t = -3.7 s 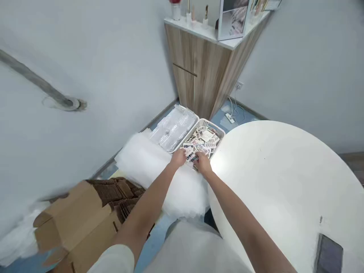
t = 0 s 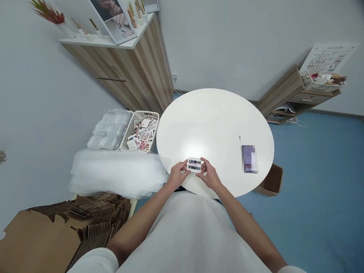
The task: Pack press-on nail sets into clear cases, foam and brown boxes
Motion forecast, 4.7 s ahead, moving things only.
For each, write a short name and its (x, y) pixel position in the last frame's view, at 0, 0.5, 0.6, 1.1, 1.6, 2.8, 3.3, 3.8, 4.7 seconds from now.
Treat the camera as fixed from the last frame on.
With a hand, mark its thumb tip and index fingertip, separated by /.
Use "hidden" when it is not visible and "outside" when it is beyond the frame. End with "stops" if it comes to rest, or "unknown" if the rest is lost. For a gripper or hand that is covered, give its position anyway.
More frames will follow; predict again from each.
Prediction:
white card of dark press-on nails: (195, 165) (185, 164) (185, 164) (183, 160) (182, 158) (170, 147) stops
left hand: (190, 171)/(189, 160) (181, 169)/(181, 161) (180, 169)/(181, 160) (178, 166)/(178, 158) (177, 169)/(179, 161) (166, 157)/(167, 149) (165, 161)/(165, 152) (144, 163)/(139, 155) (79, 128)/(92, 129)
right hand: (198, 174)/(201, 159) (189, 170)/(190, 159) (188, 170)/(189, 159) (186, 167)/(187, 157) (181, 173)/(182, 164) (171, 160)/(172, 150) (176, 161)/(177, 151) (165, 161)/(161, 156) (106, 125)/(107, 119)

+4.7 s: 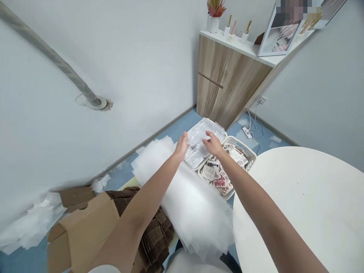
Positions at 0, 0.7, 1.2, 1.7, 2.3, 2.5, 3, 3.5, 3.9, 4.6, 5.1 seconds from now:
clear hinged plastic case: (196, 139) (206, 141) outside outside outside outside outside outside outside outside outside
left hand: (184, 133)/(187, 134) (196, 135)/(195, 135) outside/(300, 249) outside outside outside outside outside outside outside outside
right hand: (204, 140)/(205, 132) (213, 143)/(214, 137) outside outside outside outside outside outside outside outside outside

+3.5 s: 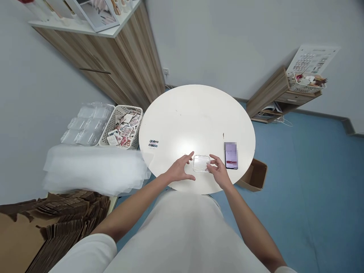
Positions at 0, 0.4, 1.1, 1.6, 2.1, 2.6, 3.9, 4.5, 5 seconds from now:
clear hinged plastic case: (201, 163) (201, 165) (201, 166) (200, 163) (200, 163) (197, 162) (196, 159) stops
left hand: (196, 180)/(195, 153) (196, 178)/(197, 157) (198, 179)/(197, 157) (197, 174)/(196, 155) (198, 174)/(196, 155) (193, 166)/(191, 157) (192, 167)/(190, 161) (190, 168)/(188, 161) (188, 170)/(187, 163)
right hand: (209, 165)/(210, 156) (207, 171)/(208, 158) (205, 177)/(204, 161) (204, 173)/(202, 159) (204, 171)/(203, 158) (204, 164)/(202, 156) (201, 168)/(203, 161) unknown

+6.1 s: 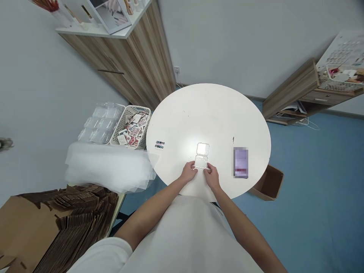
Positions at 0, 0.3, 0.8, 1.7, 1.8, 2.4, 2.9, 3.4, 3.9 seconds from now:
white card of dark press-on nails: (160, 145) (160, 145) (160, 145) (160, 145) (160, 146) (163, 147) (163, 146) (166, 147) (197, 161)
left hand: (197, 171)/(195, 162) (196, 172)/(194, 163) (186, 177)/(185, 170) (152, 155)/(156, 148) (153, 152)/(156, 144) (156, 150)/(160, 141) (156, 151)/(160, 141) (160, 152)/(163, 141) (191, 168)/(194, 155)
right hand: (206, 170)/(207, 163) (206, 171)/(209, 164) (207, 174)/(208, 167) (167, 159)/(168, 154) (166, 157)/(167, 151) (165, 152)/(167, 143) (165, 152)/(168, 142) (169, 154)/(172, 141) (200, 169)/(202, 156)

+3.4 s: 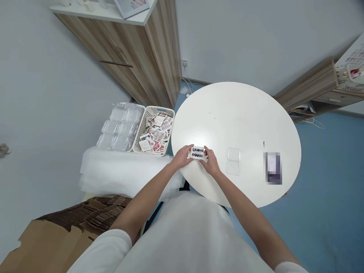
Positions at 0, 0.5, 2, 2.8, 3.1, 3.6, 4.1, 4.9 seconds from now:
white card of dark press-on nails: (197, 152) (232, 167) (232, 167) (233, 168) (233, 169) (232, 177) (232, 178) (231, 172)
clear hinged plastic case: (233, 161) (233, 161) (233, 161) (232, 162) (233, 163) (231, 170) (234, 169) (231, 172)
left hand: (193, 159)/(195, 146) (228, 175)/(229, 161) (228, 174)/(231, 161) (230, 171)/(226, 164) (230, 172)/(225, 164) (226, 175)/(223, 171) (225, 175)/(222, 171) (222, 171)/(220, 168)
right hand: (201, 160)/(204, 146) (235, 175)/(237, 162) (237, 175)/(236, 162) (241, 171)/(237, 162) (244, 173)/(240, 163) (245, 175)/(240, 168) (245, 170)/(240, 162) (244, 175)/(238, 166)

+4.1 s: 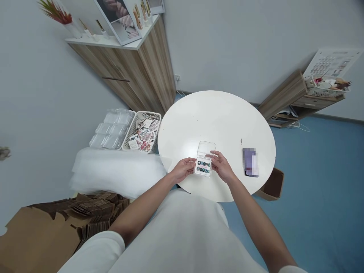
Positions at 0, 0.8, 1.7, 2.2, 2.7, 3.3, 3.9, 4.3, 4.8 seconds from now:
white card of dark press-on nails: (203, 167) (203, 162) (205, 161) (192, 159) (167, 149) (166, 146) stops
clear hinged plastic case: (205, 159) (203, 162) (206, 161) (191, 159) (167, 149) (166, 146) stops
left hand: (196, 164)/(196, 162) (195, 161)/(195, 159) (201, 166)/(199, 164) (189, 166)/(185, 157) (165, 154)/(163, 146) (165, 153)/(161, 145) (166, 153)/(161, 144) (164, 155)/(158, 144) (162, 164)/(160, 156)
right hand: (213, 158)/(211, 153) (212, 163)/(210, 157) (212, 165)/(213, 156) (197, 163)/(199, 153) (170, 155)/(172, 144) (168, 151)/(171, 141) (169, 153)/(172, 140) (171, 157)/(176, 144) (177, 164)/(178, 155)

